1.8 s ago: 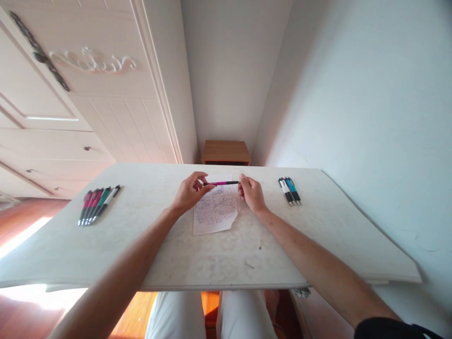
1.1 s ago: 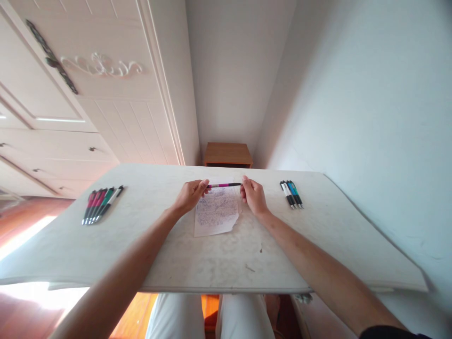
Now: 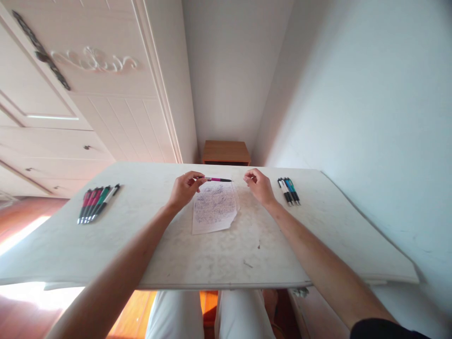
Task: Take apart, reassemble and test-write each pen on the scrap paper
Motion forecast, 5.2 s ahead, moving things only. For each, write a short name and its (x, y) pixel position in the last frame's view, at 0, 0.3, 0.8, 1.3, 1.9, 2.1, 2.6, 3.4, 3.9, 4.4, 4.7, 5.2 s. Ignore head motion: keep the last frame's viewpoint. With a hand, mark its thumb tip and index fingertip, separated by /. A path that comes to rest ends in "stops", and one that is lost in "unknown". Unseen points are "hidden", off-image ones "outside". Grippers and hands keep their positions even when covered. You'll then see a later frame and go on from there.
black pen grip section: (225, 180) (224, 181) (224, 184) (224, 184) (224, 184) (224, 184) (228, 183) (231, 188) (233, 188) stops
left hand: (206, 179)/(204, 179) (206, 178)/(204, 178) (208, 180)/(206, 179) (207, 179)/(205, 179) (207, 179)/(205, 179) (207, 180)/(205, 179) (208, 178)/(206, 177) (208, 181)/(208, 181) (199, 173)/(204, 188) (204, 175)/(202, 187) (206, 177)/(205, 175) (203, 175)/(206, 185)
right hand: (245, 177)/(245, 178) (250, 182)/(244, 184) (248, 184)/(242, 182) (249, 181)/(245, 183) (251, 183)/(243, 182) (252, 183)/(243, 181) (239, 177)/(235, 175) (229, 184)/(229, 195) (227, 187)/(226, 192) (228, 186)/(228, 190) (228, 186)/(229, 188) (227, 188)/(231, 187)

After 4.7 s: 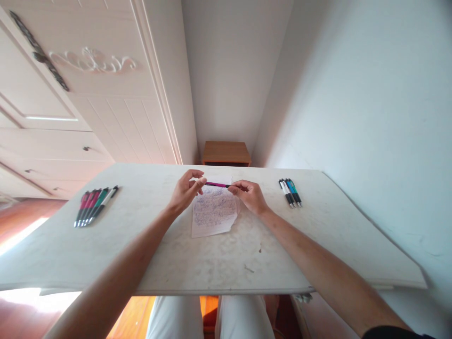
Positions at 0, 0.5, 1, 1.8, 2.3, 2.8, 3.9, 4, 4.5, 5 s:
pink pen barrel: (215, 185) (214, 184) (214, 186) (217, 184) (211, 186) (207, 182) (197, 181) (197, 182) (202, 187) (202, 187)
black pen grip section: (236, 187) (234, 186) (234, 186) (236, 185) (234, 184) (242, 179) (243, 185) (243, 185) (243, 185) (234, 186)
thin ink refill: hidden hidden hidden hidden (224, 185) (230, 180) (232, 188) (233, 188) (232, 187) (222, 190)
left hand: (206, 179)/(204, 177) (203, 177)/(206, 186) (204, 178)/(203, 193) (209, 183)/(207, 177) (201, 176)/(200, 194) (199, 174)/(199, 185) (194, 177)/(198, 177) (196, 180)/(199, 179) (198, 188)/(201, 186) (219, 196)/(221, 191)
right hand: (228, 188)/(230, 190) (227, 190)/(231, 189) (228, 190)/(232, 188) (231, 188)/(235, 186) (230, 189)/(234, 186) (239, 183)/(242, 180) (241, 188)/(242, 186) (242, 188)/(242, 185) (241, 188)/(242, 185) (232, 191)/(234, 186)

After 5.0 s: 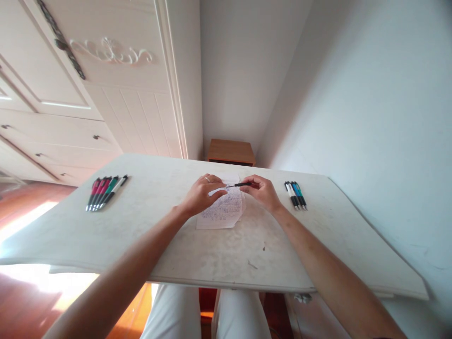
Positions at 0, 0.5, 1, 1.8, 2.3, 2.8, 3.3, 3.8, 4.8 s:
black pen grip section: (242, 184) (259, 171) (264, 183) stops
tiny pen spring: hidden hidden hidden (241, 181) (243, 186) (250, 184) (252, 192) (250, 195) (250, 195)
left hand: (226, 192)/(228, 188) (219, 184)/(221, 183) (219, 185)/(221, 185) (219, 185)/(221, 185) (220, 186)/(222, 185) (219, 184)/(221, 184) (218, 187)/(221, 184) (189, 180)/(196, 183) (191, 179)/(197, 183)
right hand: (239, 188)/(241, 184) (259, 175)/(259, 170) (265, 182)/(264, 180) (268, 169)/(269, 167) (243, 186)/(242, 186) (252, 184)/(252, 186) (254, 191)/(251, 193) (285, 161)/(286, 179) (267, 169)/(274, 183)

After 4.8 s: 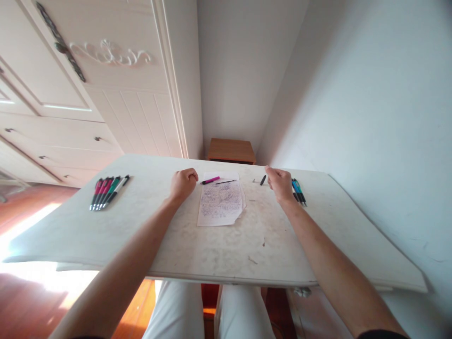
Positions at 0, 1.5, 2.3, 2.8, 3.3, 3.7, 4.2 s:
left hand: (191, 178)/(197, 181) (213, 184)/(211, 187) (211, 197)/(208, 195) (206, 188)/(206, 189) (207, 183)/(207, 183) (211, 183)/(210, 183) (209, 179)/(210, 181)
right hand: (266, 166)/(274, 181) (259, 187)/(256, 189) (242, 190)/(238, 187) (233, 192)/(227, 184) (231, 190)/(221, 181) (230, 188)/(222, 179) (232, 188)/(223, 177)

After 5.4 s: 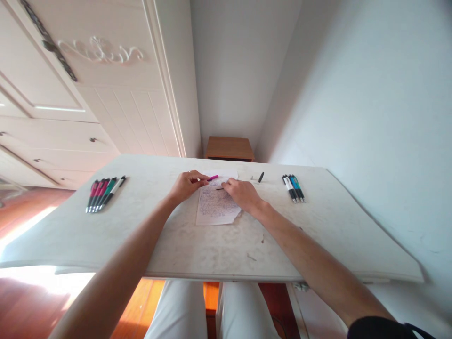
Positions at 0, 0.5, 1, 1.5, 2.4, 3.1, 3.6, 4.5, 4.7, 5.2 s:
pink pen barrel: (210, 179) (210, 178) (210, 179) (211, 178) (215, 179) (209, 178) (208, 177) (218, 177) (218, 177) (222, 179)
thin ink refill: (221, 188) (221, 189) (228, 177) (231, 176) (228, 182) (232, 181) (238, 176) (239, 176) (238, 177) (236, 180)
left hand: (210, 181)/(210, 180) (208, 180)/(211, 180) (208, 178)/(208, 176) (212, 176)/(214, 177) (219, 183)/(220, 182) (213, 183)/(216, 173) (203, 179)/(204, 179) (211, 178)/(210, 177) (211, 178)/(211, 177) (215, 181)/(214, 180)
right hand: (228, 189)/(225, 189) (229, 189)/(226, 190) (235, 181)/(230, 181) (237, 180)/(230, 177) (233, 184)/(229, 186) (233, 182)/(228, 183) (239, 177)/(234, 177) (243, 177)/(237, 177) (243, 177)/(237, 179) (239, 180)/(233, 180)

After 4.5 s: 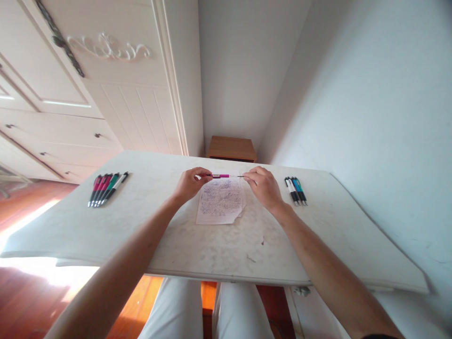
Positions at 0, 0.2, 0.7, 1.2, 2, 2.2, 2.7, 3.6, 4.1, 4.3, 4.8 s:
pink pen barrel: (220, 176) (220, 177) (224, 179) (227, 182) (228, 181) (226, 179) (218, 169) (222, 178) (216, 176) stops
thin ink refill: (242, 176) (240, 177) (238, 180) (239, 182) (244, 181) (244, 180) (235, 164) (240, 177) (234, 178) stops
tiny pen spring: hidden hidden hidden hidden hidden hidden hidden (256, 186) (249, 178) (245, 179) (243, 180)
left hand: (213, 177)/(212, 176) (213, 177)/(213, 176) (217, 180)/(216, 179) (219, 182)/(219, 182) (221, 183)/(219, 181) (220, 182)/(218, 180) (214, 174)/(210, 173) (217, 181)/(214, 178) (211, 178)/(208, 176) stops
right hand: (246, 177)/(240, 177) (245, 177)/(239, 179) (241, 181)/(235, 180) (239, 181)/(235, 175) (236, 185)/(234, 176) (240, 184)/(241, 164) (257, 167)/(255, 160) (260, 185)/(258, 188) (251, 175)/(249, 175) (246, 181)/(246, 182) (245, 183)/(244, 181)

